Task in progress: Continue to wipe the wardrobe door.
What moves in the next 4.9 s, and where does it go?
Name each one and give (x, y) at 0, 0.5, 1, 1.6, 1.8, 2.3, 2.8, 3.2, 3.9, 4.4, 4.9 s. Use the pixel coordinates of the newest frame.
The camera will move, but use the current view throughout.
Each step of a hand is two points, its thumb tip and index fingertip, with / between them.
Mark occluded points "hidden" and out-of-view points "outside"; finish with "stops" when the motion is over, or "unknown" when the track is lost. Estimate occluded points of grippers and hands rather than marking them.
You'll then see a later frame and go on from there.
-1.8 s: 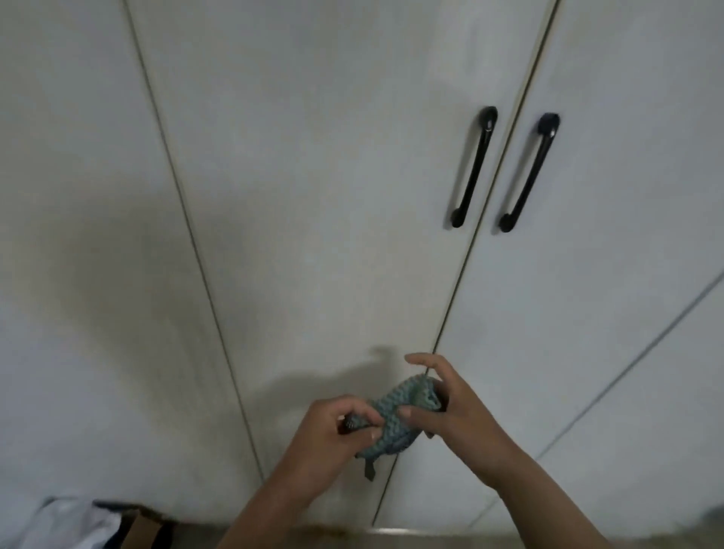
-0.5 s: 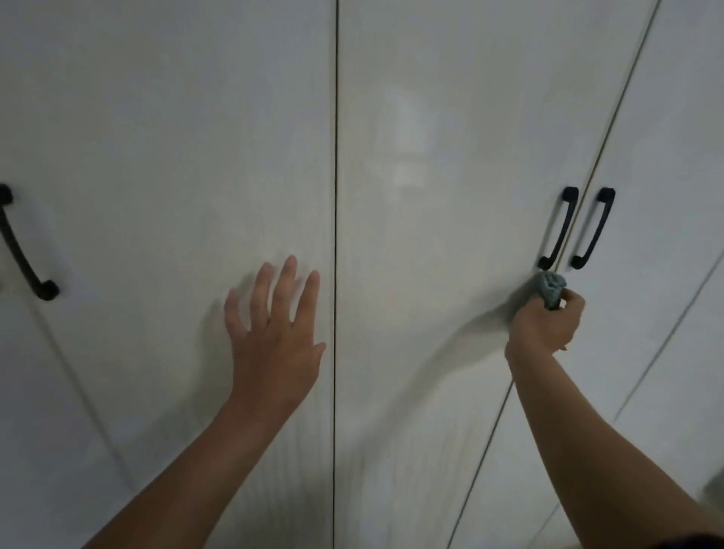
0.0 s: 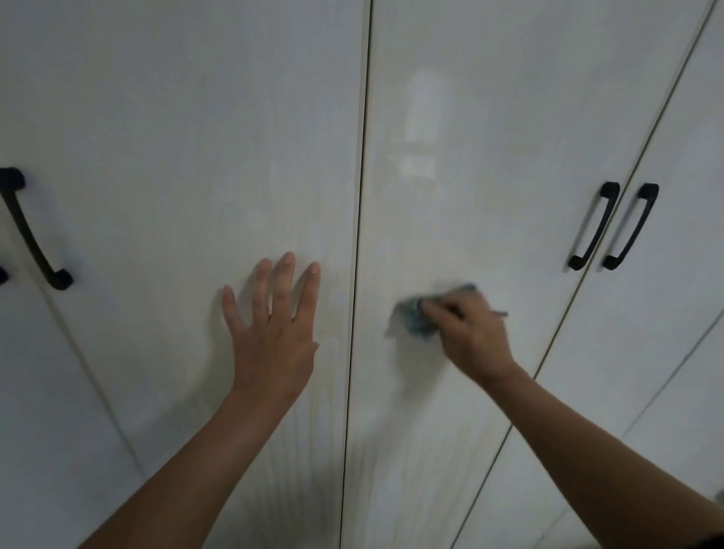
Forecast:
teal cleaning cloth: (430, 312) (377, 399) (407, 381) (363, 466) (386, 431) (387, 463) (430, 422) (465, 417) (501, 400) (468, 462) (454, 489)
left hand: (310, 350)/(305, 268) (315, 436)/(310, 372) (309, 483)/(300, 432) (325, 496)/(318, 460) (336, 488)/(332, 448) (342, 469)/(346, 435) (333, 465)/(345, 432) (329, 462)/(344, 429) (334, 472)/(344, 428) stops
right hand: (442, 302)/(436, 292) (374, 411)/(367, 399) (419, 380)/(413, 372) (360, 470)/(357, 469) (385, 435)/(382, 436) (389, 468)/(381, 464) (437, 428)/(432, 420) (463, 426)/(461, 412) (505, 412)/(505, 394) (476, 474)/(472, 467) (458, 502)/(461, 495)

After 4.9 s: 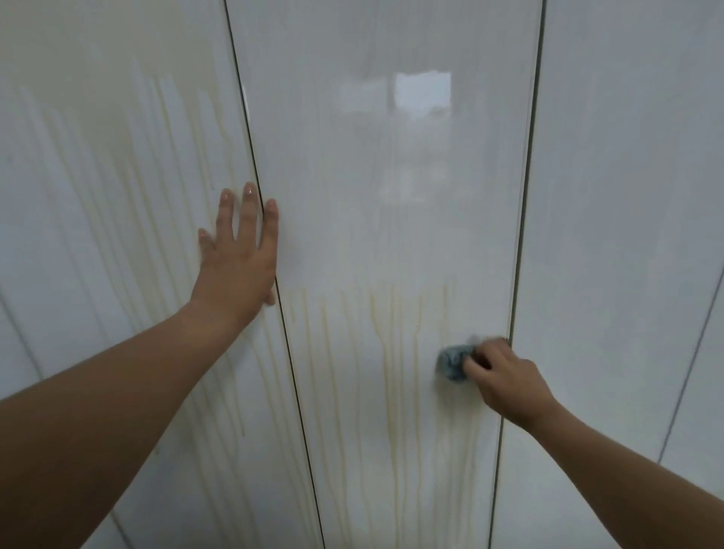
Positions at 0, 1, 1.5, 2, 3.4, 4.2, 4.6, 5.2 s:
teal cleaning cloth: (463, 360) (452, 224) (402, 344) (365, 360) (298, 253) (304, 368) (356, 281) (400, 304)
left hand: (267, 302)/(262, 203) (268, 305)/(264, 209) (269, 411)/(252, 317) (268, 405)/(254, 316) (270, 395)/(252, 312) (272, 399)/(252, 314) (272, 400)/(252, 313) (270, 404)/(252, 314)
right hand: (471, 379)/(474, 364) (460, 250)/(458, 228) (416, 347)/(406, 334) (375, 364)/(364, 353) (315, 267)/(307, 254) (318, 371)/(311, 358) (374, 289)/(363, 278) (416, 312)/(404, 302)

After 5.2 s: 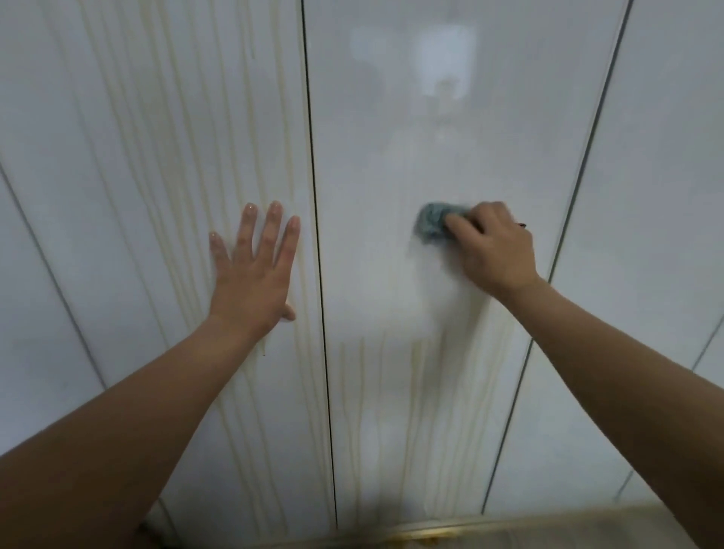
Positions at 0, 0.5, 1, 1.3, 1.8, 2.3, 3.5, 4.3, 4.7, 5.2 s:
teal cleaning cloth: (445, 222) (465, 304) (485, 365) (515, 273) (513, 326) (430, 369) (372, 298) (342, 360) (349, 367) (396, 419)
left hand: (294, 321)/(284, 218) (300, 378)/(294, 287) (292, 382)/(299, 289) (296, 385)/(301, 288) (300, 438)/(280, 360) (304, 428)/(285, 356) (292, 440)/(283, 374) (294, 437)/(282, 376) (298, 447)/(293, 389) (310, 449)/(294, 387)
right hand: (461, 232)/(450, 218) (484, 307)/(465, 301) (505, 385)/(488, 363) (535, 306)/(525, 276) (512, 343)/(514, 326) (442, 386)/(436, 373) (383, 319)/(377, 303) (355, 366)/(349, 358) (359, 371)/(352, 367) (403, 422)/(395, 418)

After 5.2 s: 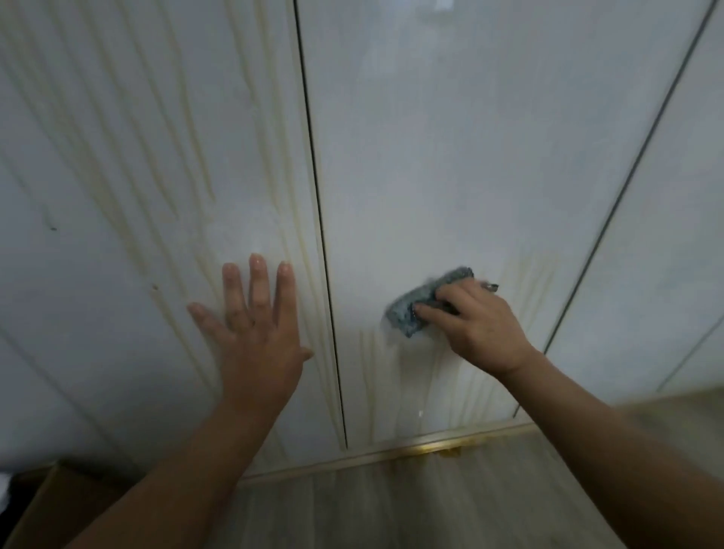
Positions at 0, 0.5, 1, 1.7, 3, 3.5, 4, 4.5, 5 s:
teal cleaning cloth: (425, 301) (470, 304) (512, 309) (542, 340) (470, 302) (411, 301) (367, 339) (370, 418) (361, 436)
left hand: (307, 355)/(274, 265) (304, 360)/(274, 266) (307, 357)/(277, 265) (307, 359)/(276, 265) (309, 351)/(275, 264) (312, 350)/(276, 265) (310, 348)/(276, 266) (317, 373)/(290, 291) (321, 373)/(290, 290)
right hand: (435, 305)/(423, 300) (480, 307)/(469, 296) (531, 309)/(524, 308) (544, 351)/(545, 345) (464, 316)/(472, 302) (417, 327)/(416, 310) (380, 346)/(372, 337) (374, 426)/(367, 418) (364, 447)/(360, 439)

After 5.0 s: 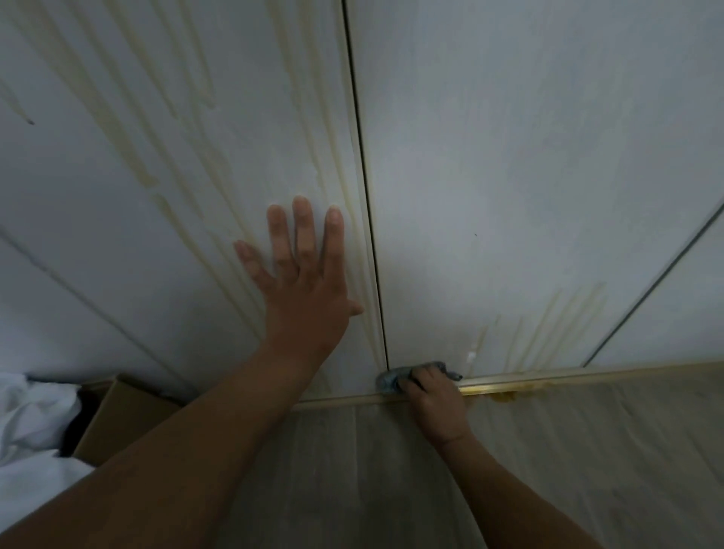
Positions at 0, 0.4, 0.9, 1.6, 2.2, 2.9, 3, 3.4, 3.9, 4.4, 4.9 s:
teal cleaning cloth: (406, 376) (508, 314) (473, 328) (459, 384) (617, 249) (526, 329) (509, 359) (638, 349) (603, 280) (589, 299) (616, 388)
left hand: (362, 309)/(323, 207) (363, 306)/(322, 205) (363, 308)/(319, 208) (368, 308)/(321, 209) (362, 309)/(319, 209) (364, 313)/(322, 208) (365, 310)/(320, 208) (360, 313)/(323, 206) (364, 313)/(321, 207) (369, 305)/(315, 208) (373, 297)/(319, 215)
right hand: (408, 386)/(404, 378) (518, 331)/(518, 319) (476, 341)/(468, 332) (471, 403)/(463, 389) (609, 280)/(613, 259) (520, 342)/(517, 335) (505, 367)/(502, 359) (638, 344)/(649, 336) (595, 302)/(592, 286) (588, 314)/(584, 301) (615, 402)/(615, 396)

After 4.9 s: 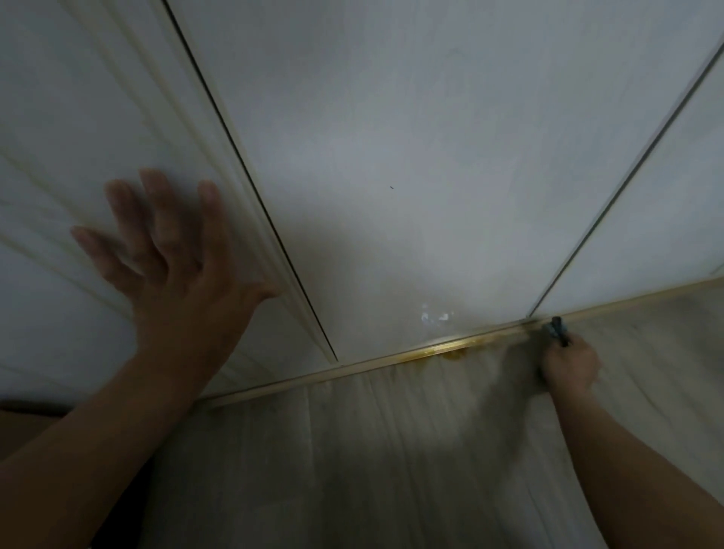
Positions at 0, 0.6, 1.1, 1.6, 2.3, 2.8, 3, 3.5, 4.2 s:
teal cleaning cloth: (558, 332) (471, 341) (423, 352) (365, 366) (510, 352) (513, 320) (479, 329) (362, 365) hidden
left hand: (284, 274)/(183, 177) (283, 279)/(190, 180) (279, 286)/(197, 181) (278, 286)/(204, 185) (272, 287)/(196, 182) (275, 293)/(200, 181) (275, 292)/(200, 180) (274, 290)/(202, 187) unknown
right hand: (557, 345)/(558, 339) (472, 350)/(472, 345) (420, 363)/(424, 360) (364, 375)/(363, 371) (508, 358)/(521, 349) (497, 333)/(512, 322) (463, 339)/(475, 331) (358, 381)/(360, 361) unknown

